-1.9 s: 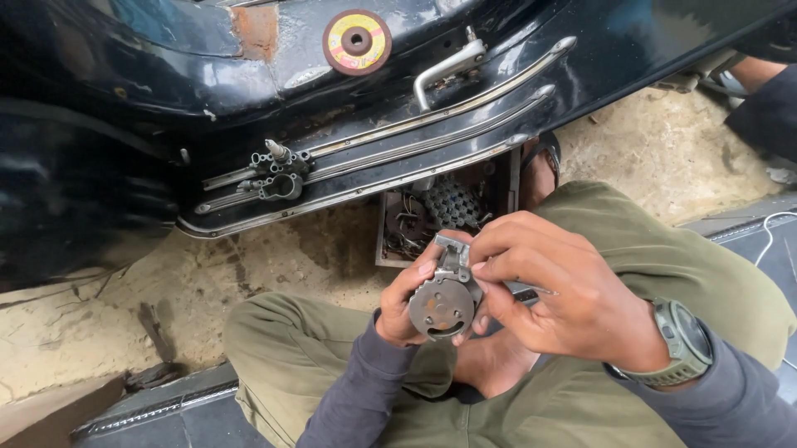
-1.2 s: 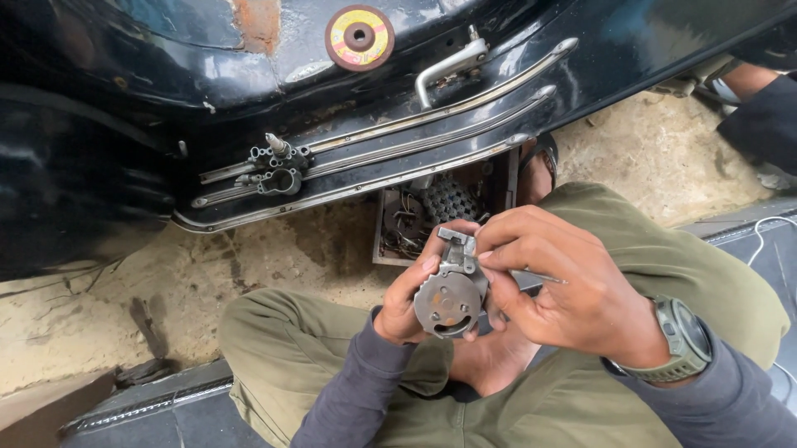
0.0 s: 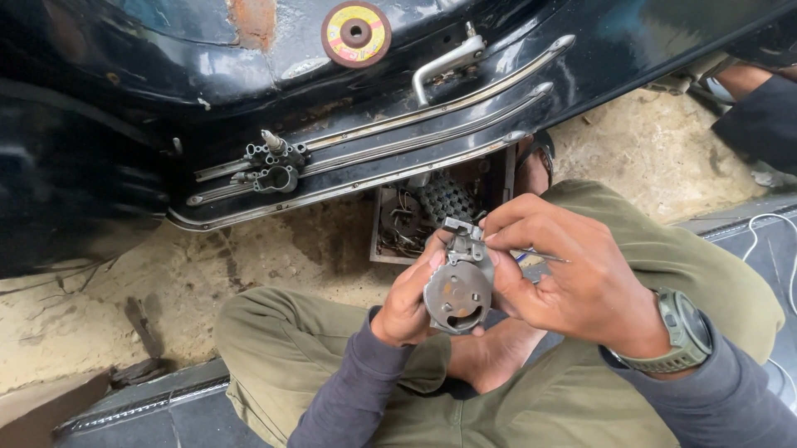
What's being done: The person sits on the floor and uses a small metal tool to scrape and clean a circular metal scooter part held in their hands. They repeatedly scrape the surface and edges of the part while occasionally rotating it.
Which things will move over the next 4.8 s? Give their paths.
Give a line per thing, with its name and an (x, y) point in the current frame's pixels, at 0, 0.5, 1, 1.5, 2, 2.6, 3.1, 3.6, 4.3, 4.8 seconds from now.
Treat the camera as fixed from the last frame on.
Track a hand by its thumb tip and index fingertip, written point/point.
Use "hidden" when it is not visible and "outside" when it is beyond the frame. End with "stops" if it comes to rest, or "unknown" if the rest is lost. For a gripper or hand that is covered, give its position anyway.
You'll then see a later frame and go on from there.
thin metal scraping tool: (526, 253) (521, 251) (521, 244) (523, 250) (527, 259) (528, 270) (539, 271) (529, 263) stops
left hand: (441, 252)/(475, 246) (446, 258)/(468, 238) (444, 253)/(478, 234) (441, 241)/(485, 253) (453, 250)/(483, 228) (447, 258)/(483, 270) (457, 256)/(471, 243) (453, 254)/(489, 283) (443, 250)/(459, 241) (447, 263)/(470, 256)
right hand: (494, 252)/(498, 244) (493, 252)/(493, 242) (492, 255)/(499, 239) (498, 251)/(501, 241) (498, 259)/(503, 247) (506, 270)/(507, 259) (519, 270)/(518, 262) (509, 268)/(504, 255) (504, 261)/(501, 248) (502, 262)/(500, 254)

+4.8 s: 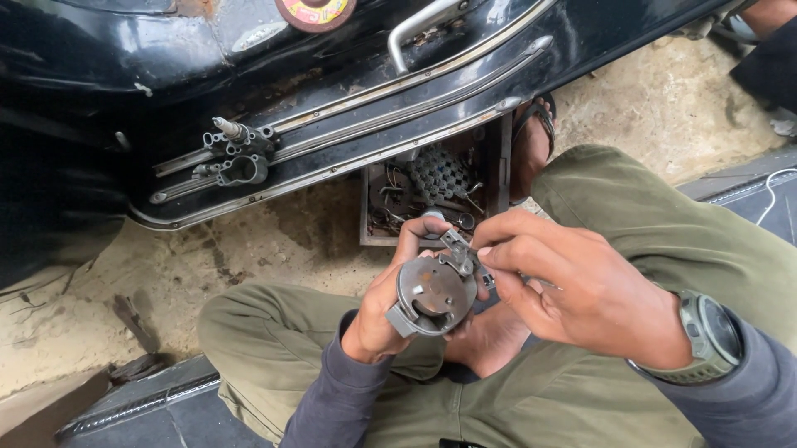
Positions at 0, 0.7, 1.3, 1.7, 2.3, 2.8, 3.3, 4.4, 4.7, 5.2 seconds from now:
circular metal scooter part: (437, 286) (431, 296) (434, 305) (429, 300) (427, 295) (416, 307) (416, 305) stops
thin metal scraping tool: (523, 275) (519, 287) (513, 279) (514, 283) (518, 279) (519, 289) (507, 271) (511, 284) stops
left hand: (432, 269)/(459, 254) (425, 261)/(445, 241) (426, 269)/(446, 242) (424, 265)/(445, 243) (427, 284)/(468, 280) (418, 270)/(439, 240) (414, 264)/(440, 249) (436, 325)/(452, 273) (435, 315)/(447, 269) (411, 261)/(441, 248)
right hand: (494, 269)/(491, 261) (495, 274)/(488, 268) (484, 278)/(477, 261) (486, 276)/(468, 268) (490, 270)/(472, 262) (491, 282)/(470, 270) (491, 279)/(465, 264) (485, 280)/(468, 269) (486, 282)/(468, 273) (490, 282)/(468, 277)

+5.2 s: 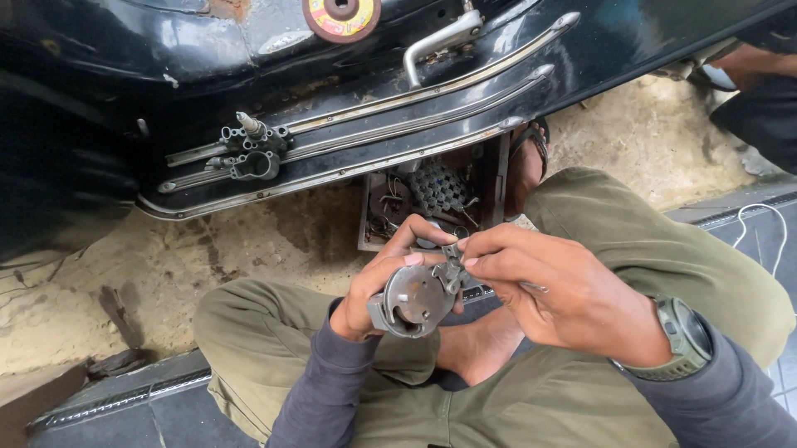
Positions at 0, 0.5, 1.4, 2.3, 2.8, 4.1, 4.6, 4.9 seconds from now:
circular metal scooter part: (418, 295) (412, 291) (411, 282) (412, 282) (429, 286) (426, 283) (433, 292) (437, 297)
thin metal scraping tool: (513, 281) (509, 280) (498, 280) (489, 307) (522, 302) (518, 281) (532, 275) (527, 278)
left hand: (419, 257)/(445, 248) (432, 323)/(413, 249) (407, 235)/(443, 243) (410, 234)/(447, 242) (413, 237)/(450, 240) (398, 230)/(444, 228) (404, 232)/(457, 243) (404, 232)/(464, 248)
right hand: (495, 276)/(474, 271) (487, 275)/(468, 270) (480, 274)/(459, 265) (508, 283)/(464, 278) (499, 283)/(484, 268) (495, 265)/(476, 259) (503, 270)/(490, 263) (500, 278)/(486, 267)

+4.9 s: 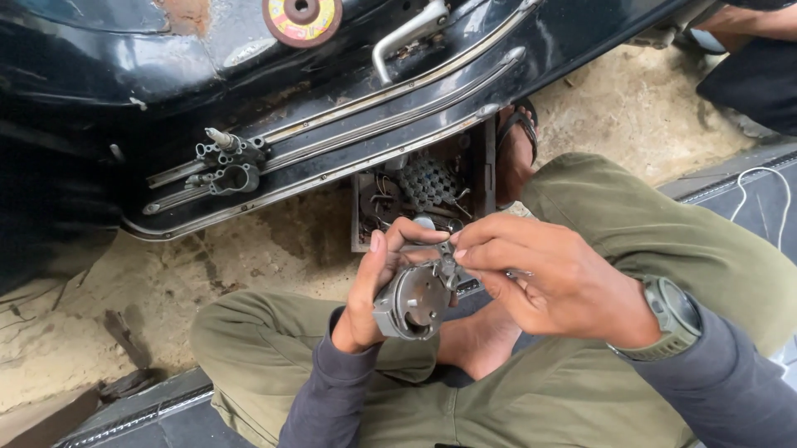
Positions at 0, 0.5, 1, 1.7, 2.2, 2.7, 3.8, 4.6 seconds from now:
circular metal scooter part: (417, 296) (419, 296) (419, 299) (414, 293) (411, 298) (409, 314) (417, 258) (438, 264)
thin metal scraping tool: (503, 270) (501, 263) (504, 266) (500, 264) (499, 274) (561, 232) (536, 226) (506, 254)
left hand: (378, 234)/(443, 244) (381, 234)/(444, 246) (379, 237)/(444, 248) (367, 229)/(437, 249) (367, 229)/(446, 252) (368, 238)/(453, 264) (389, 226)/(425, 198) (416, 236)/(443, 207)
right hand: (476, 272)/(462, 263) (480, 271)/(465, 263) (482, 269)/(463, 265) (476, 268)/(460, 263) (474, 281)/(461, 275) (530, 236)/(527, 216) (510, 230)/(503, 215) (480, 253)/(467, 249)

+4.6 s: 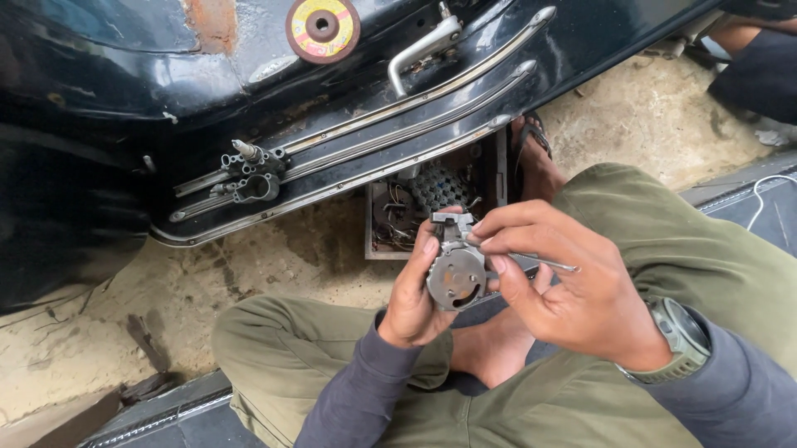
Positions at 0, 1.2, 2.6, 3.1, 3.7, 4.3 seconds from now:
circular metal scooter part: (456, 269) (473, 277) (476, 283) (471, 281) (476, 281) (471, 289)
thin metal scraping tool: (526, 256) (523, 270) (524, 269) (519, 277) (515, 270) (521, 285)
left hand: (435, 241)/(460, 213) (453, 254)/(467, 209) (455, 267)/(468, 226) (451, 265)/(464, 225) stops
right hand: (501, 255)/(487, 251) (489, 256)/(479, 249) (496, 261)/(493, 257) (488, 266)/(487, 261) (486, 266)/(479, 257) (488, 272)/(480, 266)

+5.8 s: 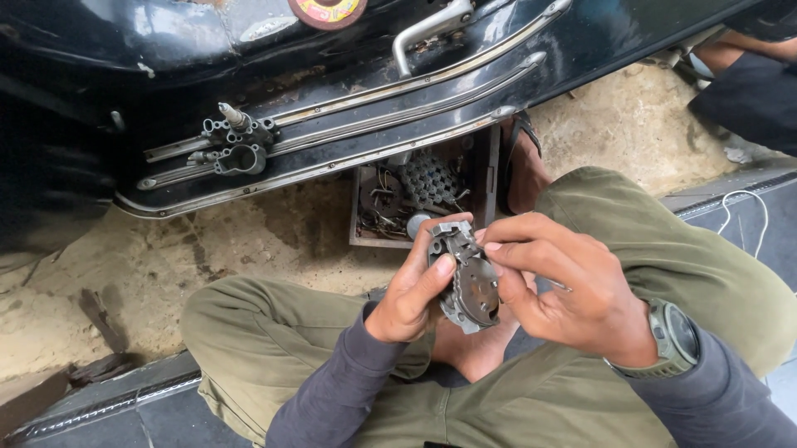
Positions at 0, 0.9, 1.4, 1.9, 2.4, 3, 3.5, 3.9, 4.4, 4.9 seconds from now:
circular metal scooter part: (467, 281) (461, 284) (459, 288) (452, 288) (448, 292) (447, 297) (438, 310) (440, 300) (445, 292) (449, 290)
thin metal scraping tool: (533, 273) (531, 272) (530, 278) (522, 285) (519, 287) (521, 288) (557, 280) (526, 294) (516, 277) (518, 277)
left hand: (449, 258)/(468, 219) (442, 260)/(469, 222) (440, 263)/(471, 224) (436, 263)/(477, 229) (432, 265)/(464, 226) (432, 269)/(464, 233) (420, 282)/(466, 245) (423, 272)/(463, 236) (430, 267)/(465, 232) (436, 262)/(473, 232)
right hand: (504, 264)/(495, 257) (498, 261)/(496, 254) (499, 270)/(494, 262) (488, 271)/(486, 263) (489, 277)/(481, 267) (491, 279)/(483, 271) (533, 278)/(531, 265) (495, 292)/(486, 274) (482, 277)/(482, 268) (484, 271)/(483, 259)

